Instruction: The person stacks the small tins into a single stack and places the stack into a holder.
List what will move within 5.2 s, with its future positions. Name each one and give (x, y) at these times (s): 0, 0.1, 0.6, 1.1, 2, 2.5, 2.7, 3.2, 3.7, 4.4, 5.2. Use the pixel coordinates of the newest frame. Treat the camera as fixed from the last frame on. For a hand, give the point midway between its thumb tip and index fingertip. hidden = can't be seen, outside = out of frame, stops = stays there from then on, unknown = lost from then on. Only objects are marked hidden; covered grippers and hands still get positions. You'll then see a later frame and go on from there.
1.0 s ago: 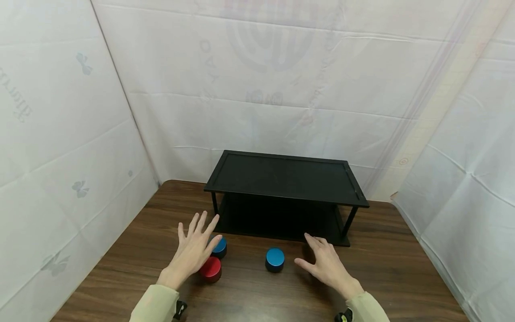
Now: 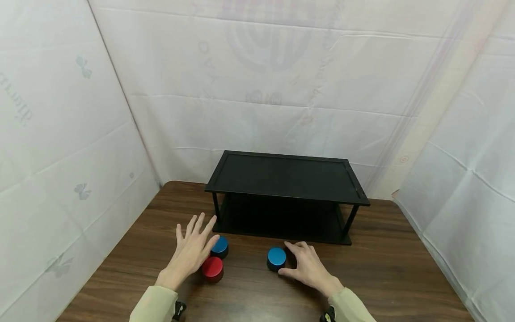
left hand: (210, 228) (210, 228) (205, 230) (194, 232) (182, 251) (187, 254) (188, 255) (191, 257) (194, 259) (194, 259) (194, 253)

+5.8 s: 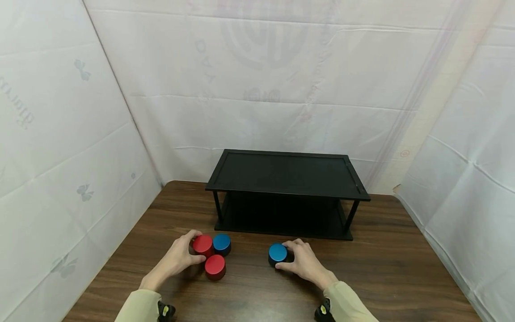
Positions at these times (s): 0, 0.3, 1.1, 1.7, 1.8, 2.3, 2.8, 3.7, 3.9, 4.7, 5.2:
small round red tin: (203, 246) (204, 245) (211, 244) (216, 243) (216, 243) (222, 242) (227, 241) (231, 241) stops
left hand: (197, 247) (198, 246) (204, 245) (210, 244) (211, 244) (216, 245) (222, 243) (225, 243) (225, 243) (228, 243) (230, 244)

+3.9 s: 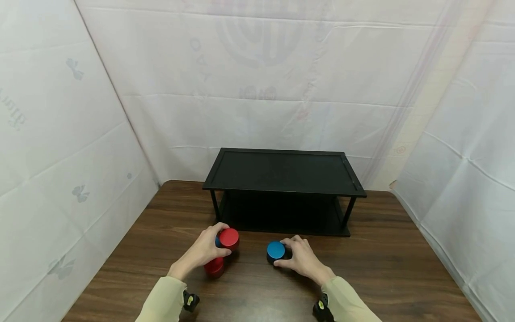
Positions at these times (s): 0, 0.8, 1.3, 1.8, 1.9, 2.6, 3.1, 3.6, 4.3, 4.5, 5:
small round red tin: (229, 240) (232, 240) (233, 240) (236, 241) (236, 240) (243, 240) (247, 240) (253, 239) (260, 240) (262, 241) (267, 241)
left hand: (223, 242) (226, 242) (228, 242) (231, 243) (231, 243) (237, 242) (242, 242) (247, 241) (255, 242) (257, 242) (262, 243)

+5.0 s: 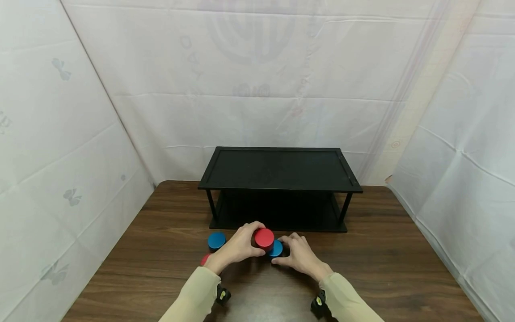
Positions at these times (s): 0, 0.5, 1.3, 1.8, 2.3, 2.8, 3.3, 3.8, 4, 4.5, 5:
small round red tin: (264, 240) (268, 240) (273, 242) stops
left hand: (259, 242) (264, 243) (268, 245) (269, 245) (269, 245) (269, 245) (269, 244) (264, 243) (259, 242) (250, 239) (242, 239)

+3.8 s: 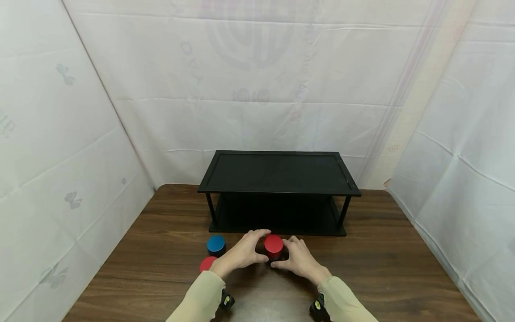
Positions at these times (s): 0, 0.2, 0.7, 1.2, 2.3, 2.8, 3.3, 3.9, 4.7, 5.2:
left hand: (263, 246) (258, 245) (249, 242) (242, 242) (225, 245) (219, 248) (216, 250) (212, 256) (210, 261) (208, 269)

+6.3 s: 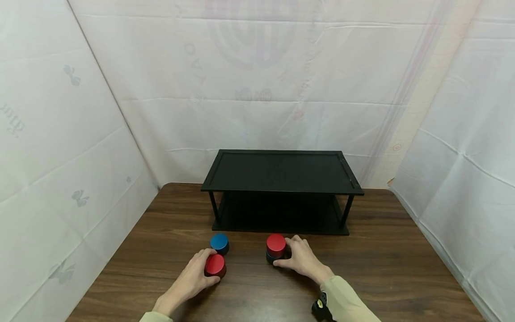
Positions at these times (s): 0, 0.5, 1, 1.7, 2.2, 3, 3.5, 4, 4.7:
small round red tin: (216, 266) (219, 264) (224, 261) (229, 256) (233, 253) (242, 247) (246, 244) (251, 241) (255, 237)
left hand: (212, 268) (216, 265) (220, 262) (225, 257) (230, 254) (239, 248) (243, 245) (248, 242) (253, 239)

